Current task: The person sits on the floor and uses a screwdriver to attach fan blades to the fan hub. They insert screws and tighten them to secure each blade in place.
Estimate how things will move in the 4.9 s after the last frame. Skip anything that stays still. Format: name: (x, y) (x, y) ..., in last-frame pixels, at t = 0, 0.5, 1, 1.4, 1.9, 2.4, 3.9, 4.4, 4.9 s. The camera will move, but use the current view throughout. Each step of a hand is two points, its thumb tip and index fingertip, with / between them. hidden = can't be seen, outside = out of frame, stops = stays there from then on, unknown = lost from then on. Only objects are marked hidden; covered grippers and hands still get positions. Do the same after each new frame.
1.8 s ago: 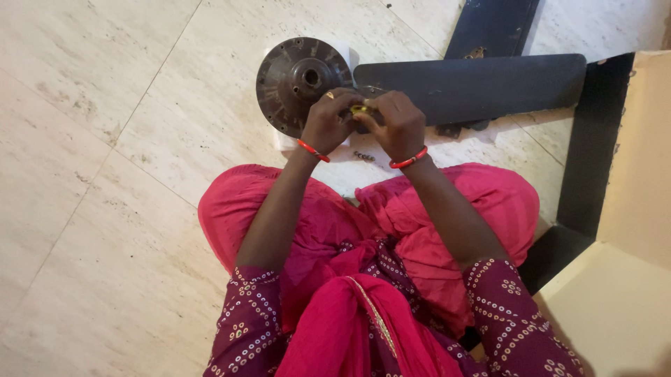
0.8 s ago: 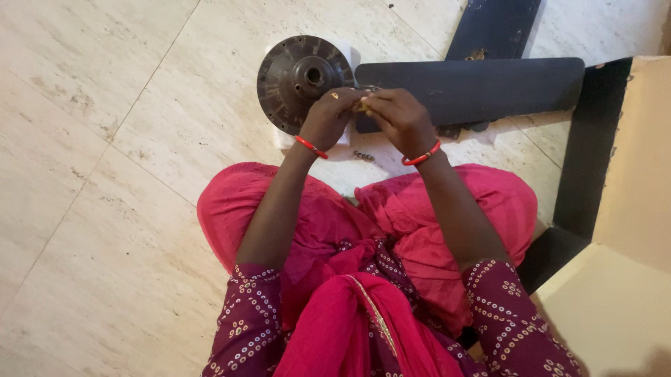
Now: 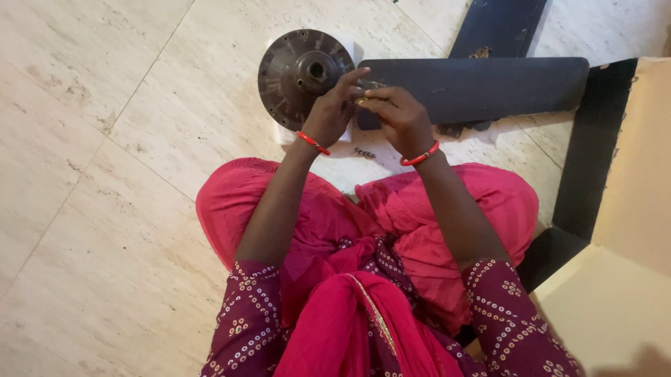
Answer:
left hand: (357, 108)/(365, 70) (366, 120)/(371, 79) (359, 110)/(355, 59) (348, 97)/(345, 56) (349, 94)/(348, 64) (350, 96)/(351, 67) (350, 96)/(352, 67) (350, 95)/(357, 72) (357, 105)/(358, 67)
right hand: (375, 110)/(362, 100) (353, 110)/(381, 108) (364, 115)/(354, 102) (380, 100)/(384, 84) (374, 96)/(382, 82) (371, 100)/(376, 85) (370, 103)/(374, 87) (369, 102)/(366, 82) (364, 101)/(360, 84)

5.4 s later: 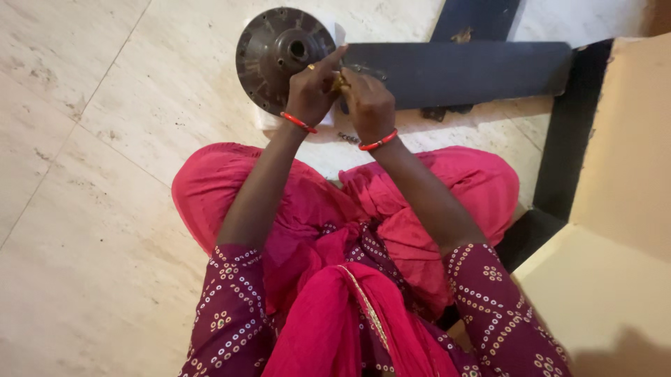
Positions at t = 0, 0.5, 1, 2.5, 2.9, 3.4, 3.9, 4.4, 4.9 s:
yellow-handled screwdriver: (339, 83) (331, 71) hidden (421, 76) (403, 92) (359, 119) (365, 115) (382, 109) (381, 105)
round dark brown fan hub: (286, 60) (286, 60) (286, 60) (283, 62) (274, 61) stops
plain dark fan blade: (457, 73) (457, 73) (457, 73) (445, 83) (417, 133) (422, 133) (427, 120) stops
white foam block: (294, 74) (294, 74) (294, 74) (294, 74) (282, 81) (283, 82) (277, 75) stops
left hand: (343, 85)/(343, 46) (323, 79)/(328, 46) (283, 74)/(284, 59) (246, 98)/(247, 90) (233, 88)/(227, 80) (249, 88)/(243, 86) (314, 103)/(311, 95) (332, 131)/(330, 134) (322, 125)/(318, 123)
right hand: (344, 88)/(345, 71) (332, 86)/(333, 72) (340, 84)/(342, 84) (423, 90)/(425, 89) (403, 104)/(406, 99) (350, 147)/(367, 110) (363, 135)/(373, 112) (369, 112)/(385, 113) (371, 110)/(385, 113)

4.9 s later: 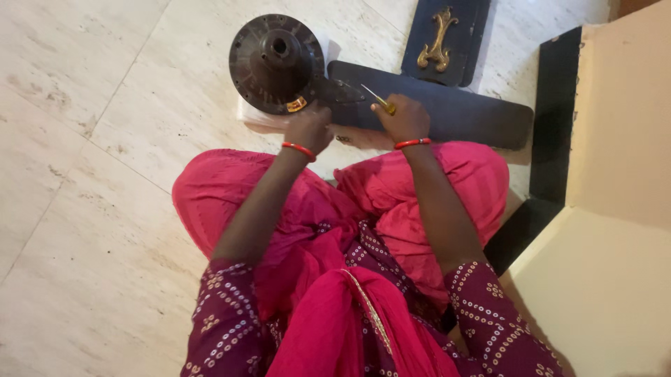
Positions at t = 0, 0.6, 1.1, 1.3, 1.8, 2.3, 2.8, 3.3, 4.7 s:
yellow-handled screwdriver: (383, 103) (385, 97) (402, 70) (398, 74) (399, 87) (398, 81) (403, 75) (402, 75) (326, 60)
plain dark fan blade: (427, 109) (432, 111) (430, 107) (428, 107) (419, 123) (421, 124) (429, 120) (427, 120) (420, 121)
left hand: (328, 125)/(323, 123) (349, 120)/(354, 111) (317, 120)/(313, 119) (314, 107)/(306, 107) (319, 96)/(309, 107) (316, 102)/(314, 105) (318, 118)/(315, 117) (319, 116)/(317, 118) (325, 110)/(315, 109)
right hand: (373, 108)/(387, 110) (361, 112)/(360, 108) (395, 70)/(403, 77) (392, 76)/(401, 81) (393, 91)/(402, 96) (391, 83)/(401, 89) (393, 76)/(399, 86) (394, 77)/(399, 86) (323, 73)/(327, 70)

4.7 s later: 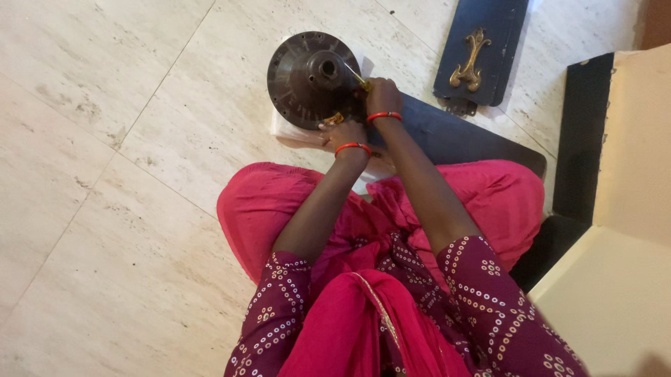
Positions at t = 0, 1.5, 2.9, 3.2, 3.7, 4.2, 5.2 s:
yellow-handled screwdriver: (361, 80) (368, 85) (385, 100) (377, 95) (375, 87) (373, 79) (374, 80)
left hand: (355, 128)/(344, 126) (357, 128)/(349, 124) (357, 128)/(353, 127) (358, 127)/(352, 127) (358, 121)/(354, 121) stops
right hand: (357, 92)/(360, 89) (365, 92)/(366, 82) (389, 104)/(391, 97) (382, 93)/(389, 96) (379, 82)/(378, 83) (375, 87)/(373, 84) (378, 71)/(372, 54)

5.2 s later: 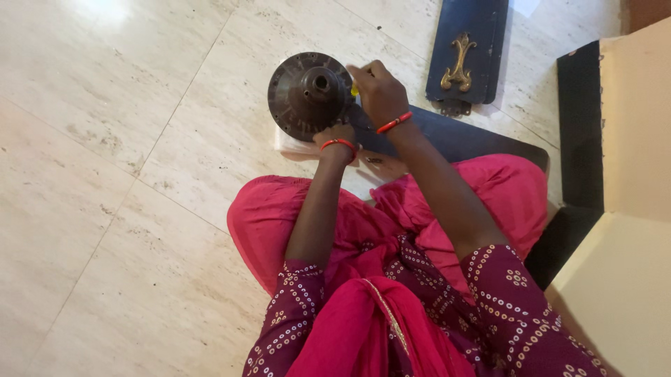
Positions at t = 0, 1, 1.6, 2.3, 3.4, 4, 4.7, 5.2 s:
yellow-handled screwdriver: (354, 91) (355, 102) (345, 103) (347, 103) (348, 106) (348, 109) (351, 107) (362, 109)
left hand: (355, 139)/(347, 129) (355, 106)/(349, 93) (353, 107)/(345, 74) (352, 104)/(342, 73) (356, 109)/(331, 76) (358, 114)/(336, 80) (345, 110)/(328, 76) (348, 110)/(342, 79)
right hand: (357, 82)/(349, 67) (360, 102)/(357, 90) (358, 103)/(353, 91) (359, 110)/(353, 101) (359, 107)/(356, 96) (358, 113)/(356, 100) (357, 106)/(367, 97) (351, 109)/(372, 106)

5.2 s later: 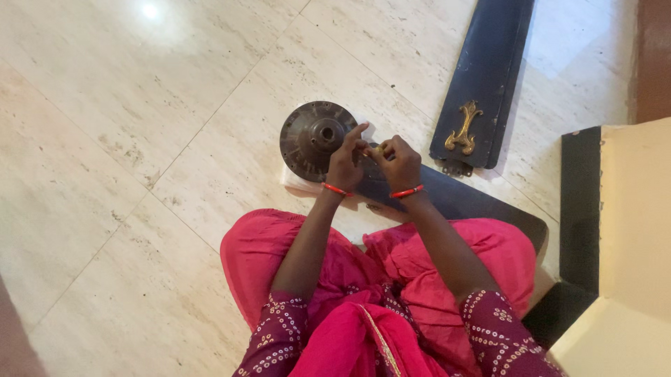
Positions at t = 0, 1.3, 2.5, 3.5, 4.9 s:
yellow-handled screwdriver: (376, 152) (369, 154) (355, 139) hidden (423, 192)
left hand: (363, 151)/(363, 123) (365, 153)/(369, 144) (313, 115)/(318, 107) (316, 119)/(320, 112) (310, 157)/(296, 132)
right hand: (366, 150)/(386, 151) (363, 155)/(375, 152) (361, 141)/(365, 143) (363, 134)/(364, 130) (409, 190)/(396, 190)

